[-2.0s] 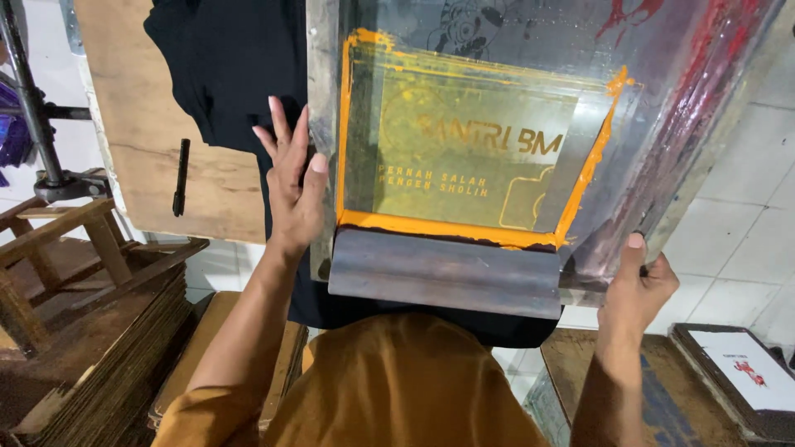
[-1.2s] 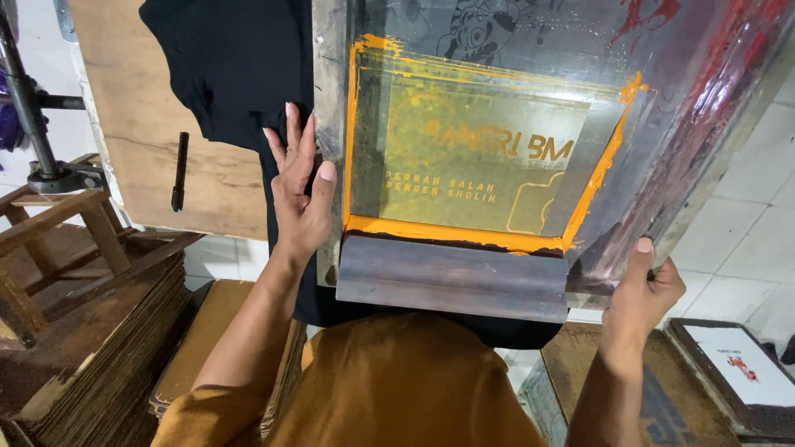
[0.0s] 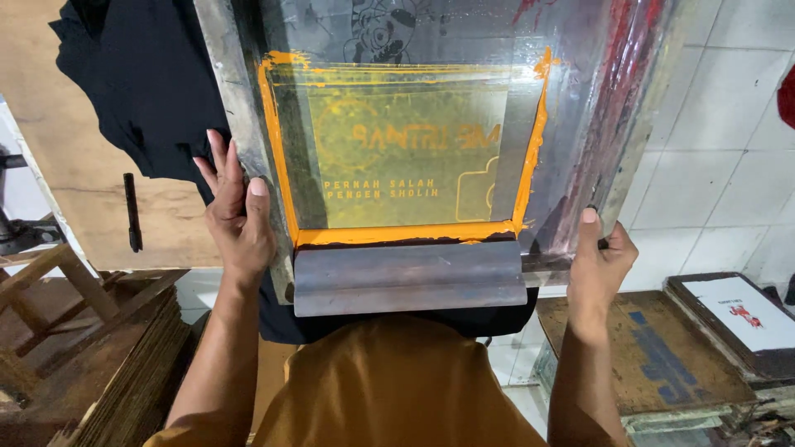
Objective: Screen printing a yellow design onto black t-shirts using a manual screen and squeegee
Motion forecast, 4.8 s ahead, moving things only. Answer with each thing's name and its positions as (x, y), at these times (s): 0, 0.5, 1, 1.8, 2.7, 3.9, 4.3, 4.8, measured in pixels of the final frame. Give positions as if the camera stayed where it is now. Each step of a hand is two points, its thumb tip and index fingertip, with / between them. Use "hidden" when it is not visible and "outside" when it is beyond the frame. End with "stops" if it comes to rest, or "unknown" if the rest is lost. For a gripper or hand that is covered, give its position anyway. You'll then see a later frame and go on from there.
screen printing frame: (441, 70) (436, 71) (441, 68) (444, 69) (428, 69) (412, 73) (407, 80) (403, 70)
gray metal squeegee: (409, 277) (409, 277) (409, 277) (409, 277) (403, 277) (404, 199) (408, 199) (404, 130)
left hand: (260, 180)/(232, 142) (259, 181)/(231, 143) (260, 183)/(228, 147) (254, 185)/(233, 143) (249, 191)/(230, 145) (250, 182)/(220, 145) stops
right hand: (591, 213)/(585, 240) (589, 217)/(579, 246) (587, 211)/(577, 240) (588, 213)/(591, 247) (392, 320)/(381, 284) (408, 209)/(383, 185) (411, 206)/(387, 187) (414, 144)/(389, 117)

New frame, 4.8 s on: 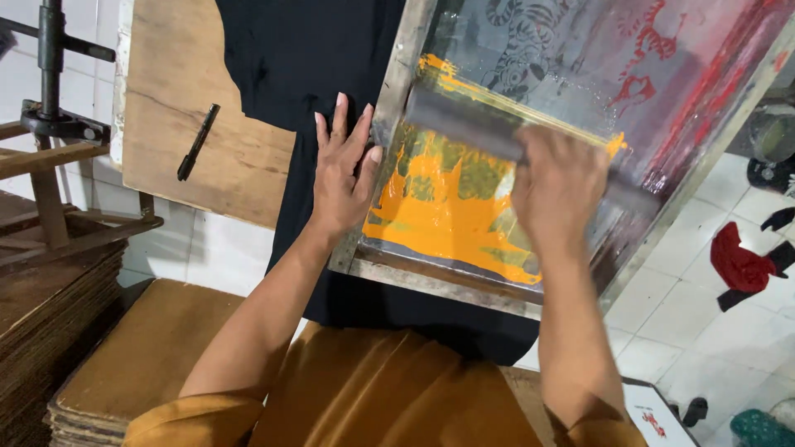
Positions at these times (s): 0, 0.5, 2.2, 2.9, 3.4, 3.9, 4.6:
screen printing frame: (562, 106) (569, 111) outside outside (632, 246) (572, 111) (571, 115)
gray metal squeegee: (532, 151) (457, 279) (475, 278) stops
left hand: (376, 147)/(369, 108) (377, 152)/(373, 111) outside/(612, 418) outside/(624, 436) (421, 236)/(421, 196) (393, 161)/(380, 117) (395, 162)/(382, 118)
right hand: (522, 167)/(517, 138) (441, 314)/(450, 275) unknown

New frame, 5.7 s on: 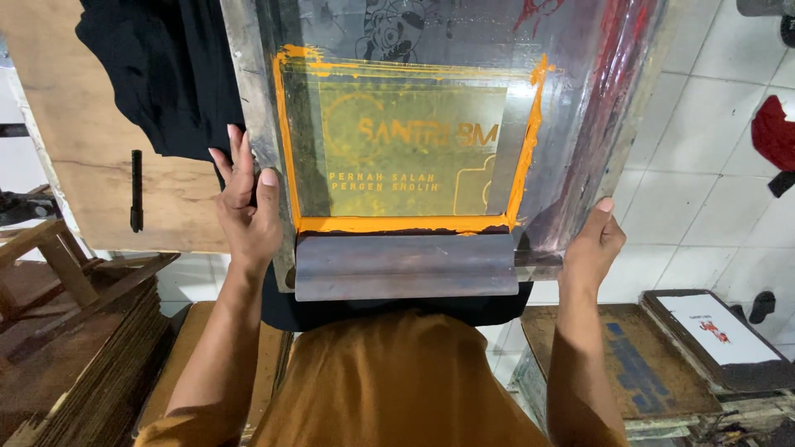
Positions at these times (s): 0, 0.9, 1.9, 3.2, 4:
screen printing frame: (445, 71) (452, 69) (437, 76) stops
gray metal squeegee: (406, 267) (406, 267) (405, 270) (422, 114) (414, 173)
left hand: (268, 169)/(246, 133) (267, 176)/(245, 136) (261, 179)/(235, 142) stops
right hand: (608, 210)/(579, 229) (608, 203)/(600, 239) (399, 296)/(385, 269) (425, 127)/(406, 97) (417, 184)/(395, 164)

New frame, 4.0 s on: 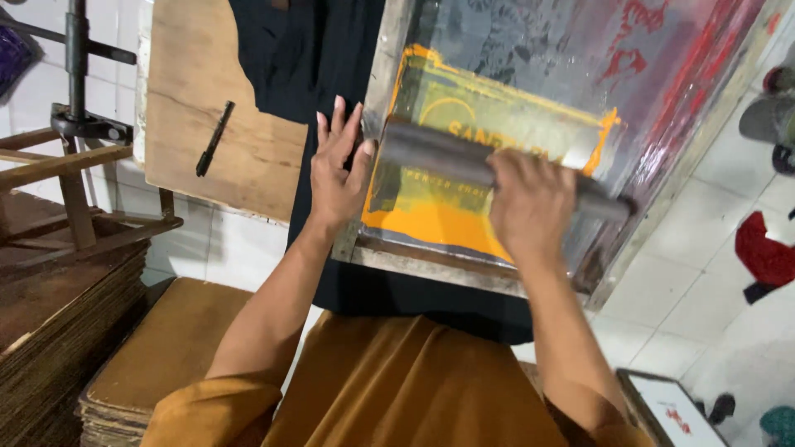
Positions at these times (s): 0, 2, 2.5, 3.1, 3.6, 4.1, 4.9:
screen printing frame: (549, 92) outside outside (675, 247) (554, 72) (547, 75) (545, 78)
gray metal squeegee: (507, 171) (462, 245) stops
left hand: (368, 142)/(359, 106) (551, 445)/(574, 400) (548, 443)/(572, 394) (454, 263)/(454, 210) (378, 123)/(368, 81) (382, 122)/(370, 78) (374, 121)/(370, 84)

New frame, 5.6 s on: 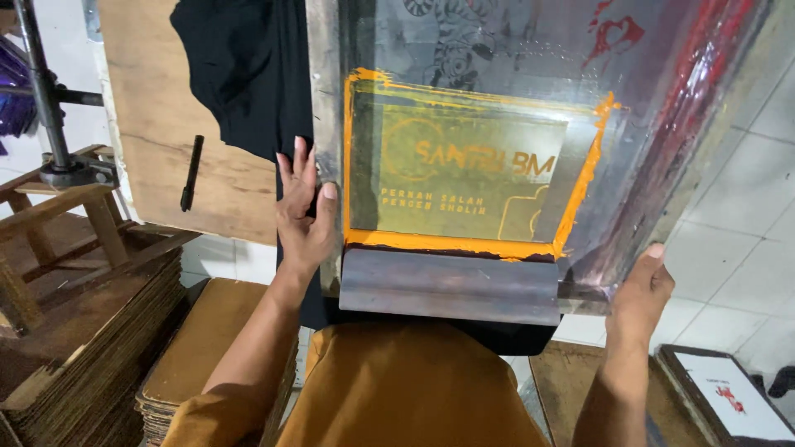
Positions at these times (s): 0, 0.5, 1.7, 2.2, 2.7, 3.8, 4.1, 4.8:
gray metal squeegee: (450, 286) (450, 286) (450, 286) (450, 286) (471, 275) (483, 194) (510, 108) (509, 157)
left hand: (329, 186)/(312, 149) (325, 186)/(310, 149) (331, 188)/(317, 153) (326, 191)/(313, 157) (333, 198)/(311, 167) (326, 197)/(306, 165) stops
right hand: (661, 249)/(642, 265) (659, 248)/(647, 283) (650, 255)/(615, 276) (651, 254)/(667, 251) (459, 299)/(448, 271) (460, 217)/(448, 196) (488, 147)/(468, 120) (479, 190)/(461, 165)

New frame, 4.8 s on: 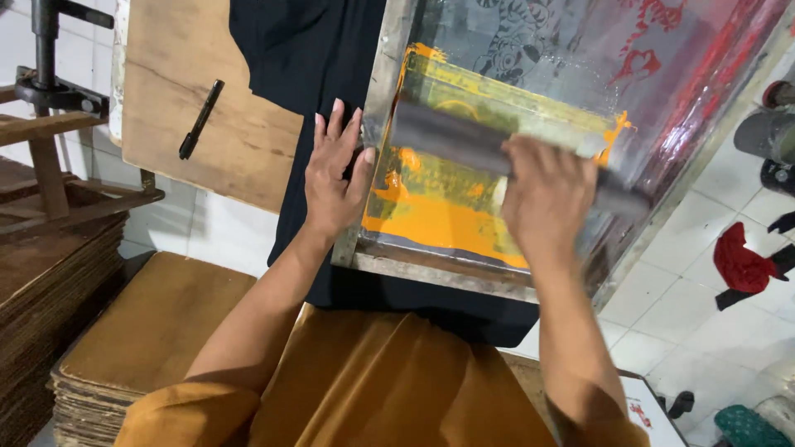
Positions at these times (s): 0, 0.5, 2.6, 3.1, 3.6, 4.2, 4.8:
screen printing frame: (559, 92) (556, 100) outside outside (700, 377) (542, 72) (632, 195)
gray metal squeegee: (522, 161) (447, 266) (487, 381) stops
left hand: (371, 148)/(359, 113) (369, 154)/(361, 119) outside/(561, 422) outside/(585, 424) (501, 349)/(511, 297) (354, 123)/(341, 79) (466, 199)/(467, 151)
right hand: (511, 176)/(503, 148) (440, 304)/(453, 270) unknown

